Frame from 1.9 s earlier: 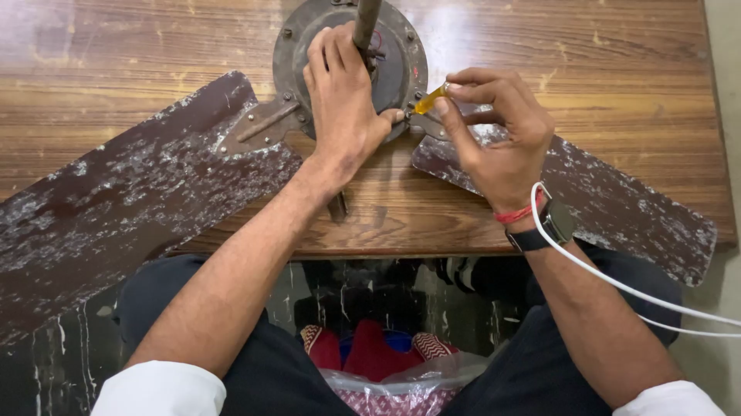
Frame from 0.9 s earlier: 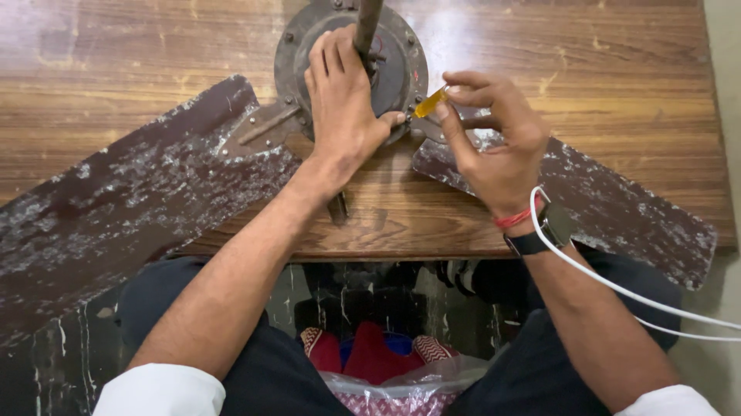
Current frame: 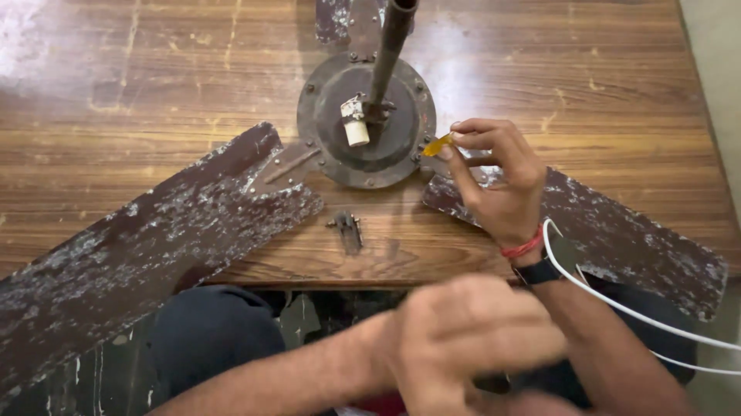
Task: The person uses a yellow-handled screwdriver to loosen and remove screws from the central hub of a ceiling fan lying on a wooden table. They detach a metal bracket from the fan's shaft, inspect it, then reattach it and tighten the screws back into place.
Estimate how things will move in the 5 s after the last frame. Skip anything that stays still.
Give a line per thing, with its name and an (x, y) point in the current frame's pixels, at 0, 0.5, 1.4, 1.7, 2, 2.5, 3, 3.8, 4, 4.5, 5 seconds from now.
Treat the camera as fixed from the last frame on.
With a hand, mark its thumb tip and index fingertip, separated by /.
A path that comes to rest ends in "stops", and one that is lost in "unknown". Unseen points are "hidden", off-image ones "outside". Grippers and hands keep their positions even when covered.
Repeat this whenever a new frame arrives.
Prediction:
left hand: (571, 404)/(561, 350) outside outside outside outside outside outside outside outside outside outside

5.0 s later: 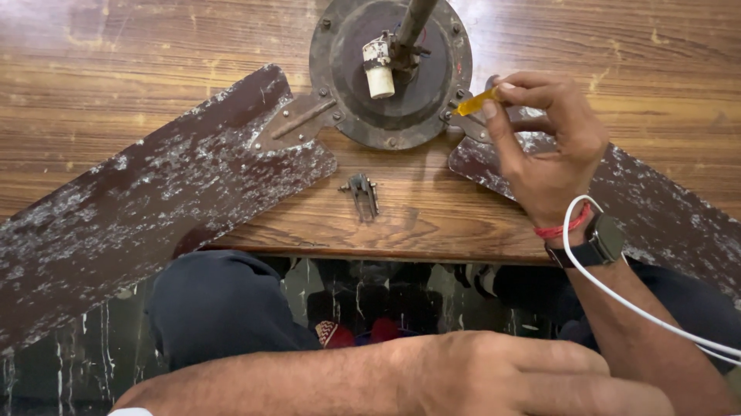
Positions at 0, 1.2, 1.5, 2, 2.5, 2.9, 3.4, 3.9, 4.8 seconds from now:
yellow-handled screwdriver: (475, 103) (476, 103) (475, 103) (478, 104) (476, 103) (475, 102) (471, 107) (457, 162) hidden
dark metal U-shaped bracket: (360, 195) (360, 195) (360, 195) (360, 195) (360, 195) (360, 195) (360, 195) (360, 195) (372, 163)
left hand: outside/(627, 415) outside outside outside outside outside (601, 409)/(603, 342) (401, 31)/outside (367, 166)/(356, 145)
right hand: (493, 97)/(506, 93) (494, 100)/(507, 93) (492, 97)/(507, 96) (495, 101)/(510, 96) (494, 99)/(509, 100) (490, 100)/(507, 100) (484, 108)/(498, 91) (455, 128)/(453, 111) (387, 182)/(378, 154)

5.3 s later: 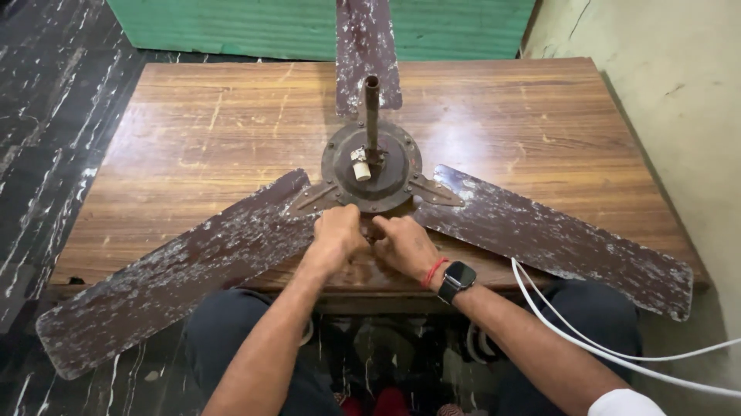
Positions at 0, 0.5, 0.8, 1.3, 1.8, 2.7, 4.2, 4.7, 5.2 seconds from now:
dark metal U-shaped bracket: (365, 229) (336, 122) (333, 58) (354, 63) (378, 65) (385, 73) stops
metal bolt: hidden (396, 165) (405, 142) (399, 142) (407, 122) (407, 102) (397, 104) stops
left hand: (363, 242)/(354, 225) (336, 131)/(321, 98) (339, 68)/(310, 27) (368, 81)/(345, 39) (384, 87)/(370, 45) (381, 91)/(366, 63) (382, 96)/(368, 72) (382, 98)/(368, 71) (376, 106)/(365, 71)
right hand: (377, 243)/(375, 229) (402, 168)/(407, 155) (410, 143)/(418, 128) (408, 145)/(414, 132) (416, 127)/(425, 112) (411, 113)/(424, 103) (404, 117)/(408, 102) (408, 114)/(412, 98) (401, 117)/(405, 97)

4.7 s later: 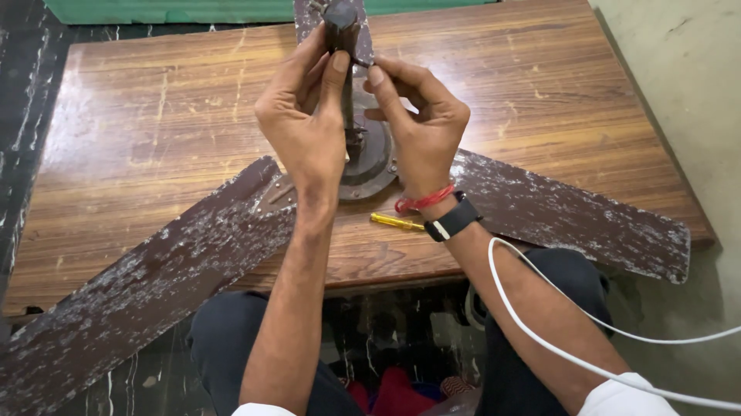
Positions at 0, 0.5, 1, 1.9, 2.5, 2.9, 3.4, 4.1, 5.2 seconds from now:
dark metal U-shaped bracket: (340, 28) (340, 30) (340, 29) (332, 28) (351, 19) (360, 14) (351, 22) stops
metal bolt: (362, 62) (362, 62) (357, 65) (349, 61) (361, 51) (364, 46) (358, 49) (350, 55) (337, 47)
left hand: (343, 62)/(321, 28) (338, 72)/(318, 28) (336, 73)/(320, 30) (323, 74)/(317, 36) (337, 61)/(336, 20) (340, 53)/(345, 16) (341, 57)/(336, 14) (338, 63)/(329, 24) (339, 66)/(317, 19)
right hand: (377, 80)/(380, 59) (368, 84)/(371, 58) (357, 102)/(363, 62) (348, 133)/(357, 58) (362, 88)/(367, 48) (365, 58)/(370, 48) (363, 58)/(369, 44) (353, 67)/(362, 58) (354, 63)/(364, 50)

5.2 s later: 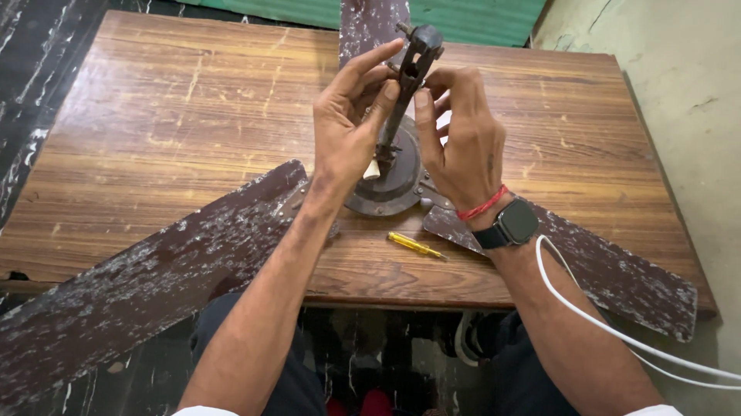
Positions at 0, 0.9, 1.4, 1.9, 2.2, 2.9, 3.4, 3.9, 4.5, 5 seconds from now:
left hand: (401, 92)/(391, 47) (400, 92)/(392, 51) (397, 89)/(379, 53) (395, 87)/(377, 55) (397, 89)/(379, 55) (397, 90)/(381, 57) (398, 90)/(382, 58) stops

